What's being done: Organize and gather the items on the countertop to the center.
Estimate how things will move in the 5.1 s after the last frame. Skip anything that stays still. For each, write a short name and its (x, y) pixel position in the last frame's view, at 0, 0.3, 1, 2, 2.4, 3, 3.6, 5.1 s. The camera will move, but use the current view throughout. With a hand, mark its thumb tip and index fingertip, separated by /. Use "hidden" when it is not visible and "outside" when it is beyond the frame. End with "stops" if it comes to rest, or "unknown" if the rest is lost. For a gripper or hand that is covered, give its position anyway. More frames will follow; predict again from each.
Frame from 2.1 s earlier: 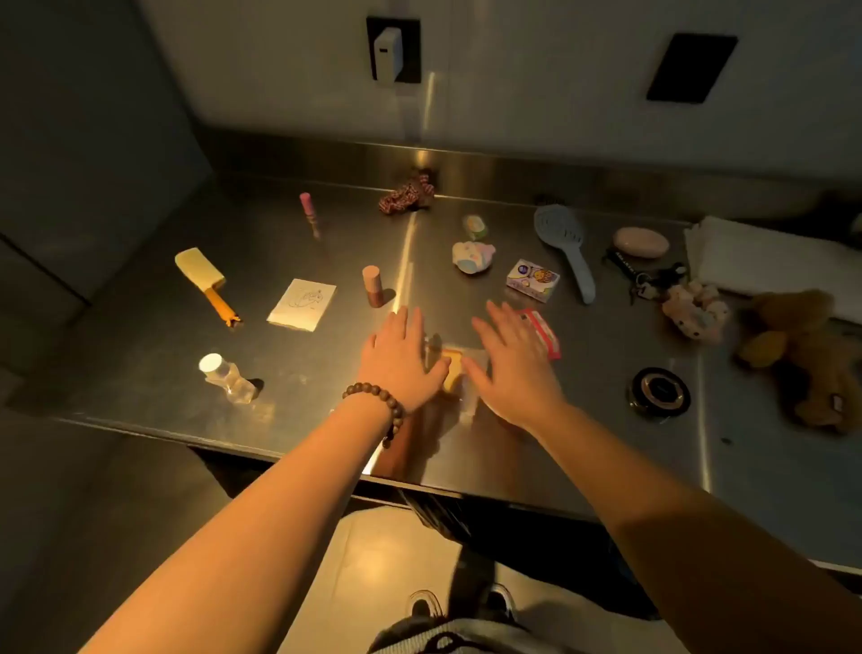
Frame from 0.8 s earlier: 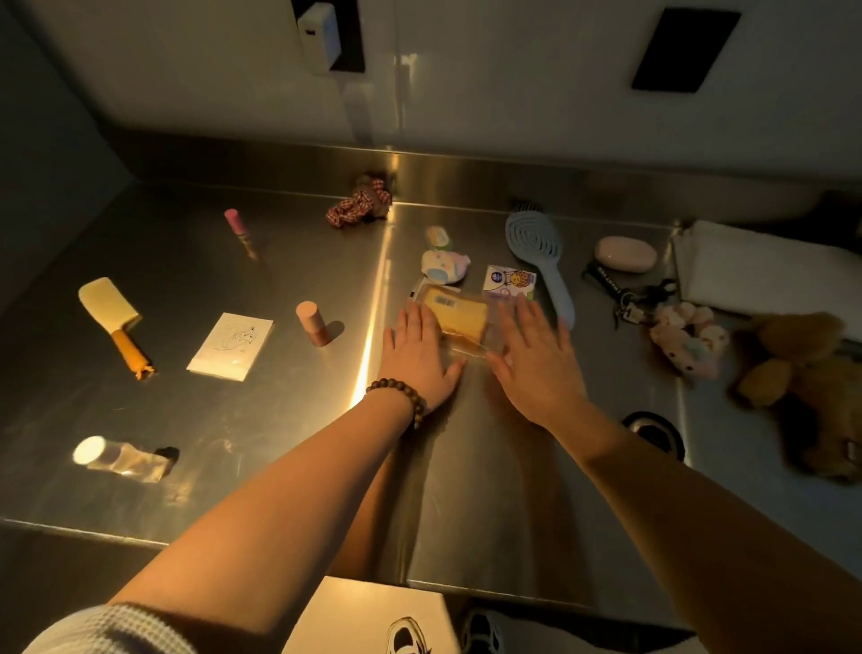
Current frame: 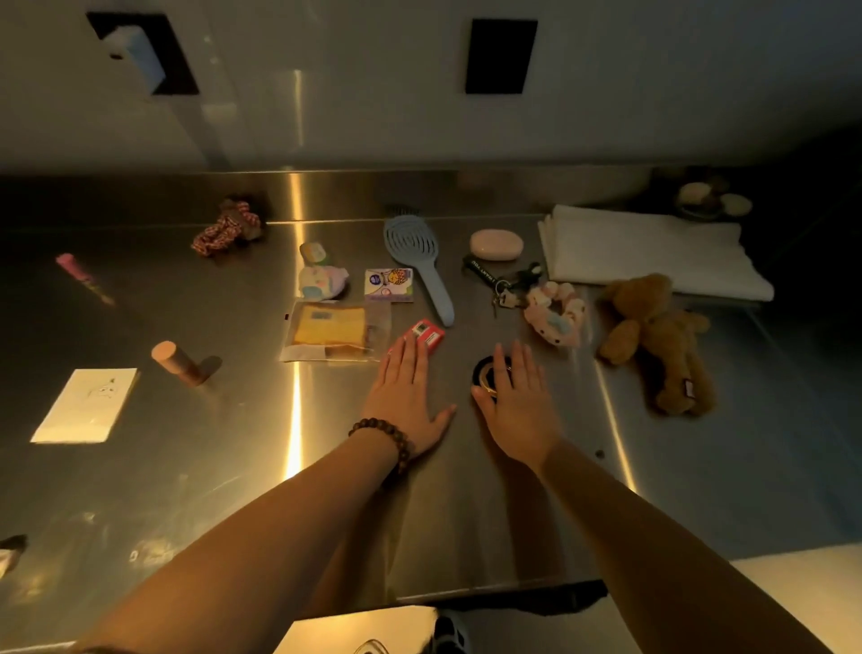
small red packet: (426, 334) (407, 311) (386, 307) (381, 318) stops
round black compact with gold ring: (489, 376) (448, 336) (425, 323) stops
pale pink patterned scrunchie: (555, 313) (555, 313) (555, 313) (554, 300) (521, 306) (464, 282) (450, 265) (454, 276)
brown teddy bear: (660, 340) (660, 340) (660, 340) (660, 335) (588, 317) (521, 286) (505, 278) hidden
left hand: (459, 400)/(421, 335) (440, 371)/(405, 313) (429, 363)/(394, 307) (622, 325)/(597, 275) (556, 320)/(530, 285) (501, 281)/(463, 260) (480, 268)/(446, 245) (3, 563)/outside
right hand: (475, 382)/(499, 342) (434, 341)/(457, 301) (412, 329)/(435, 289) (647, 336)/(667, 291) (575, 319)/(588, 269) (508, 277)/(507, 245) (491, 264)/(487, 238) (25, 482)/(9, 424)

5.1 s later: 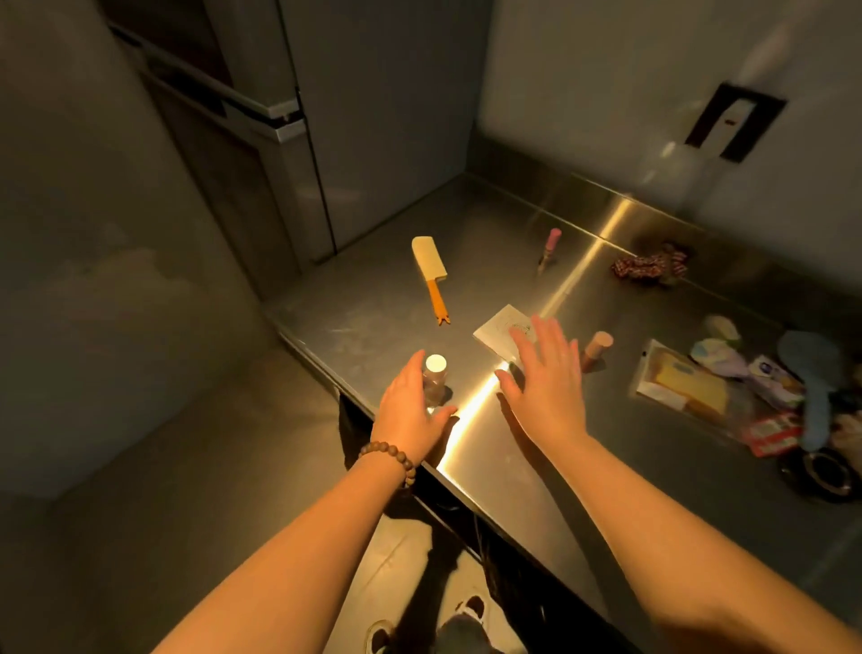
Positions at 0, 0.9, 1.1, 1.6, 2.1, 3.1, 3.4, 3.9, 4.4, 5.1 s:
clear bottle with white cap: (435, 379) (674, 257) (731, 264) (760, 290) stops
peach cosmetic tube: (595, 349) (752, 292) (821, 295) (803, 304) (792, 309) stops
lip gloss with pink cap: (550, 247) (550, 247) (550, 247) (550, 247) (550, 247) (550, 247) (552, 245) (561, 260) (637, 289) (829, 320)
yellow comb with orange handle: (431, 275) (431, 275) (431, 275) hidden hidden (428, 244) (432, 273) (470, 279) (538, 289) (649, 290)
white card with cat drawing: (505, 332) (505, 332) (505, 332) (505, 332) (505, 332) (505, 332) (505, 332) (512, 337) (565, 353) (650, 346)
left hand: (457, 404)/(427, 355) (680, 276)/(682, 253) (731, 282)/(729, 260) (756, 302)/(761, 280) (753, 304)/(754, 279) (503, 250)/(481, 210) (468, 273)/(430, 237) (507, 317)/(479, 264) (573, 340)/(546, 285) (676, 334)/(653, 286)
right hand: (498, 367)/(513, 326) (724, 295)/(738, 283) (787, 302)/(818, 287) (785, 312)/(812, 297) (777, 315)/(804, 302) (553, 250)/(573, 225) (535, 246)/(544, 233) (554, 254)/(558, 257) (627, 283)/(634, 286) (826, 319)/(838, 308)

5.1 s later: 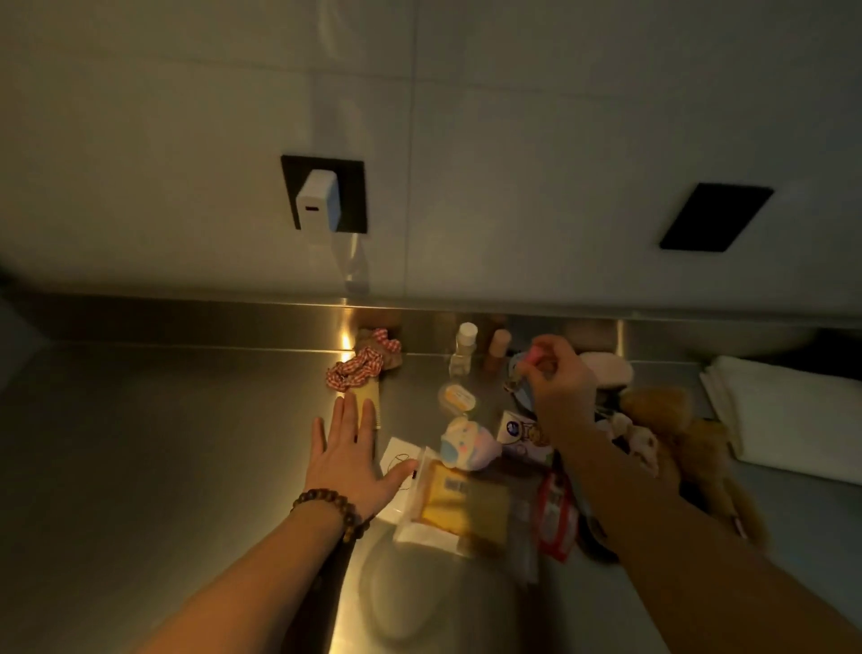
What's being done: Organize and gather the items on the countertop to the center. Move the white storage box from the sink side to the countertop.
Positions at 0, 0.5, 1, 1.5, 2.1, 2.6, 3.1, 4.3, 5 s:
packaged yellow bread slice: (465, 506) (465, 506) (465, 506) (437, 504) (457, 493) (488, 504) stops
lip gloss with pink cap: (529, 361) (494, 360) stops
yellow comb with orange handle: (366, 405) (377, 397) (378, 406) (386, 409) (435, 410) (429, 426) stops
white card with cat drawing: (400, 477) (410, 471) (408, 469) (416, 462) (441, 454) (440, 462) (425, 479) stops
red gingham scrunchie: (364, 361) (375, 357) (383, 363) (442, 369) stops
left hand: (416, 455)/(369, 393) (422, 436)/(379, 378) (403, 432)/(371, 381) (426, 469)/(391, 414) (457, 464)/(435, 412) (466, 509)/(434, 435) outside/(583, 546) outside outside
right hand: (527, 363)/(530, 350) (488, 366)/(490, 353) (452, 412)/(470, 373) (410, 525)/(444, 462) (428, 512)/(462, 437) (491, 524)/(524, 469) outside/(717, 639) outside outside

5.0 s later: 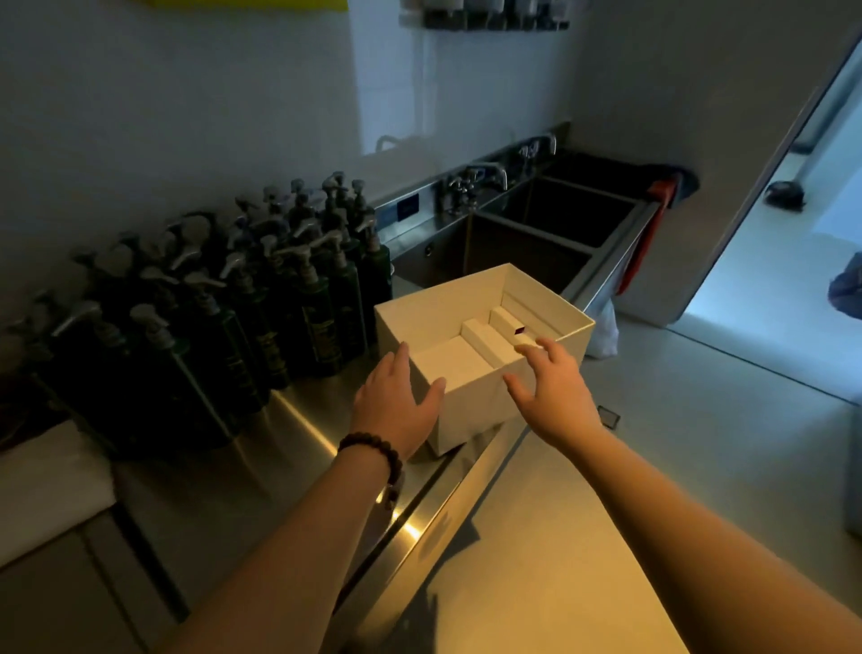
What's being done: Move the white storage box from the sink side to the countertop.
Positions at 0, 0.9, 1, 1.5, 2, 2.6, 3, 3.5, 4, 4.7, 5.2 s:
white storage box: (482, 351) (513, 317) (513, 318) (479, 336) (265, 587) hidden hidden hidden hidden hidden hidden
left hand: (441, 378)/(405, 339) (427, 337)/(386, 310) (428, 336)/(388, 311) (384, 371)/(326, 350) outside unknown
right hand: (503, 371)/(515, 340) (522, 296)/(523, 266) (522, 297)/(523, 266) (482, 304)/(475, 259) (275, 473)/(242, 387) unknown

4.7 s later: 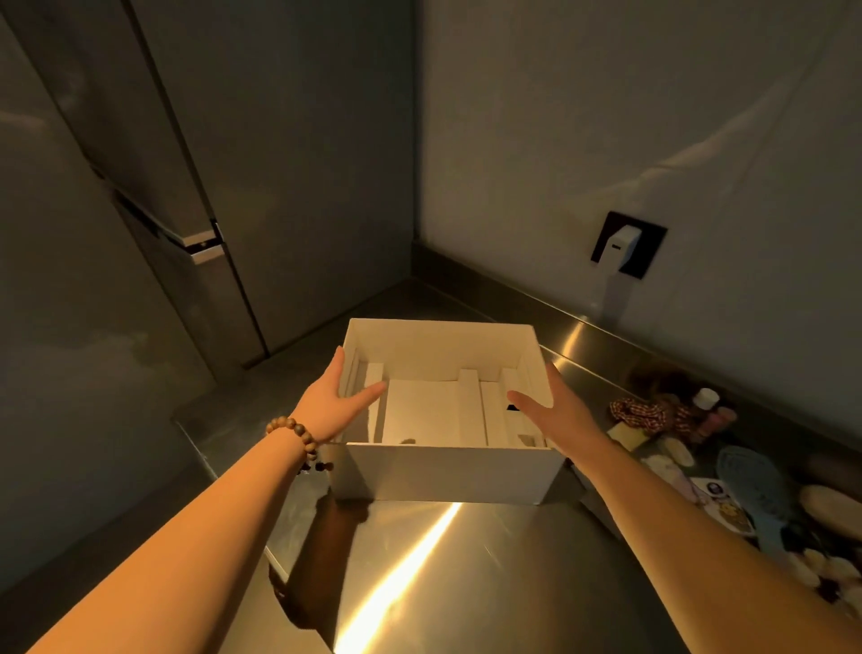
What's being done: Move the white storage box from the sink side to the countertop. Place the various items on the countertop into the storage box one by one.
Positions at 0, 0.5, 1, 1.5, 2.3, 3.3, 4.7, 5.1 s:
packaged yellow bread slice: (603, 510) (603, 510) (603, 510) (643, 512) (638, 528) (668, 394) (425, 403) (426, 408)
left hand: (385, 380)/(341, 341) (405, 446)/(351, 365) (415, 440)/(364, 357) (637, 520)/(624, 431) (637, 567)/(647, 487) (661, 392)/(665, 370) (422, 398)/(423, 358) (409, 425)/(416, 371)
right hand: (506, 393)/(528, 360) (493, 445)/(531, 374) (507, 445)/(527, 407) (654, 527)/(670, 496) (644, 561)/(664, 501) (677, 417)/(687, 377) (430, 409)/(435, 357) (436, 434)/(428, 376)

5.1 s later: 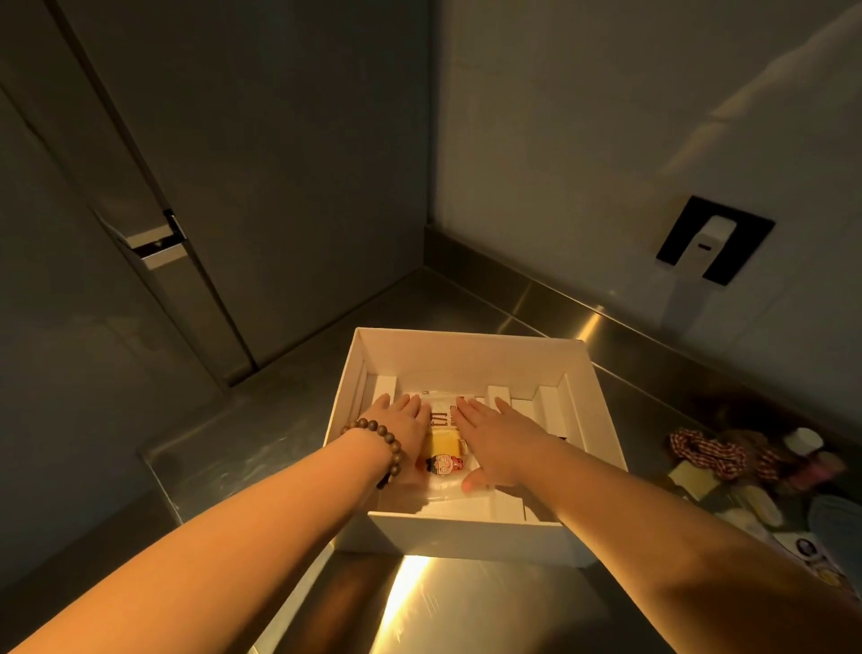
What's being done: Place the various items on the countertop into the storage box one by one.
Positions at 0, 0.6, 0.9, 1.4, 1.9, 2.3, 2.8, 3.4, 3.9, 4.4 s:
small red packet: outside outside outside outside (791, 646) (722, 616) (704, 597) (676, 587) (632, 587) (686, 625)
small cartoon-printed tissue pack: (838, 592) (838, 592) (838, 592) (838, 592) (838, 592) (838, 592) (828, 574) (812, 626) outside hidden
left hand: (424, 465)/(432, 395) (441, 441)/(435, 386) (520, 409)/(496, 349) outside/(840, 522) outside outside/(800, 637) outside/(755, 592) outside/(721, 576) outside/(665, 591) outside/(730, 617)
right hand: (458, 479)/(446, 402) (430, 446)/(440, 387) (532, 411)/(545, 362) outside outside outside (816, 631)/(849, 556) (793, 645)/(812, 586) outside/(725, 636) outside

